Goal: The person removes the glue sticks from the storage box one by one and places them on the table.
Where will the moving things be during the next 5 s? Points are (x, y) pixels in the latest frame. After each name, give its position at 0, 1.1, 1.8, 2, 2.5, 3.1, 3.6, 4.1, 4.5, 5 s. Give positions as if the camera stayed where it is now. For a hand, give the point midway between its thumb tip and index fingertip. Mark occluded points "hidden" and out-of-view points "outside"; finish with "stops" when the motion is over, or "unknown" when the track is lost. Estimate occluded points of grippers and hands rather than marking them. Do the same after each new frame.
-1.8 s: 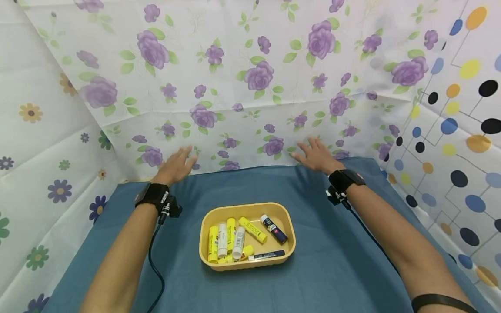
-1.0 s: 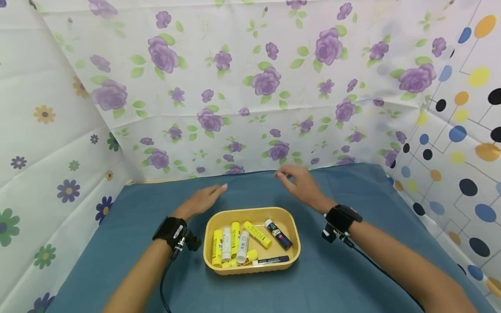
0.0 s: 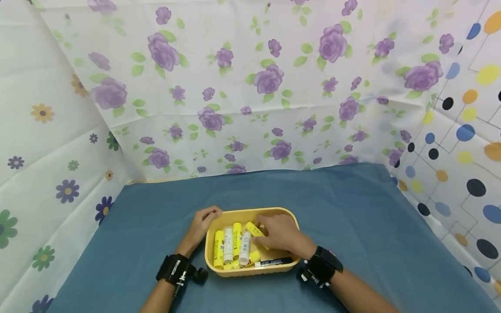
yellow glue stick: (257, 234) (256, 213) (261, 208) (272, 198) (305, 182) (310, 190) stops
right hand: (251, 231) (252, 214) (255, 207) (264, 198) (294, 179) (302, 189) (297, 192) stops

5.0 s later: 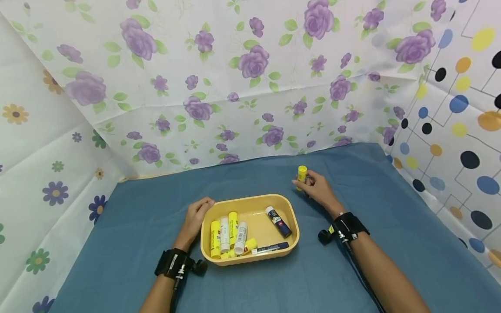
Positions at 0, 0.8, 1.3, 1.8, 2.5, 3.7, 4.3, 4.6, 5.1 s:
right hand: (292, 179) (300, 172) (303, 166) (300, 167) (295, 166) (278, 187) (277, 192) (274, 194) (265, 203)

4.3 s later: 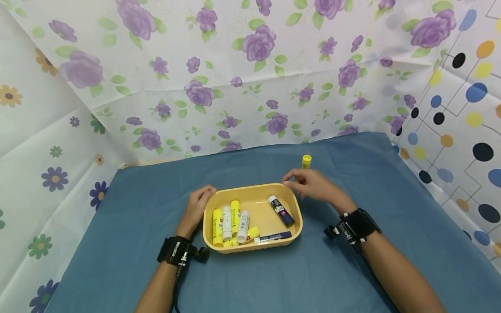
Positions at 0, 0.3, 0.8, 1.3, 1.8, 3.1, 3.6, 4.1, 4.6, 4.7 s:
dark blue glue stick with white base: (281, 210) (281, 210) (281, 210) (273, 204) stops
right hand: (280, 182) (277, 185) (269, 193) (267, 205) stops

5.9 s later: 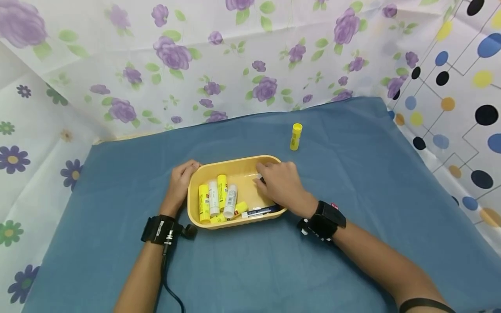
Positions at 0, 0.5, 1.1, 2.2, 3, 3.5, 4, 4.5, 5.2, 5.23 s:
dark blue glue stick with white base: (261, 180) (262, 179) (262, 178) (262, 185) (264, 182) (267, 178) (283, 163) (293, 159) (298, 163) (298, 164)
right hand: (257, 177) (257, 177) (256, 176) (259, 182) (253, 182) (258, 180) (269, 166) (280, 160) (287, 162) (287, 162)

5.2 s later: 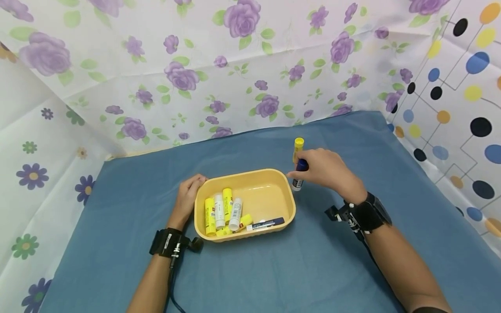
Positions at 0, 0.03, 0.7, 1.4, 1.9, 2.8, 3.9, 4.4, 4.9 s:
right hand: (289, 173) (290, 173) (291, 181) (291, 183) (291, 186) (283, 176) (272, 186) stops

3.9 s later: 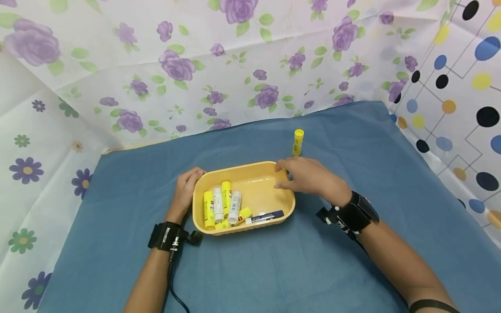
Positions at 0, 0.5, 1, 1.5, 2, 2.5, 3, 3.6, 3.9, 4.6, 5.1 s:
right hand: (272, 179) (272, 180) (272, 180) (272, 180) (275, 183) (273, 180) (265, 192) (263, 215) (263, 215) (263, 212) (262, 211)

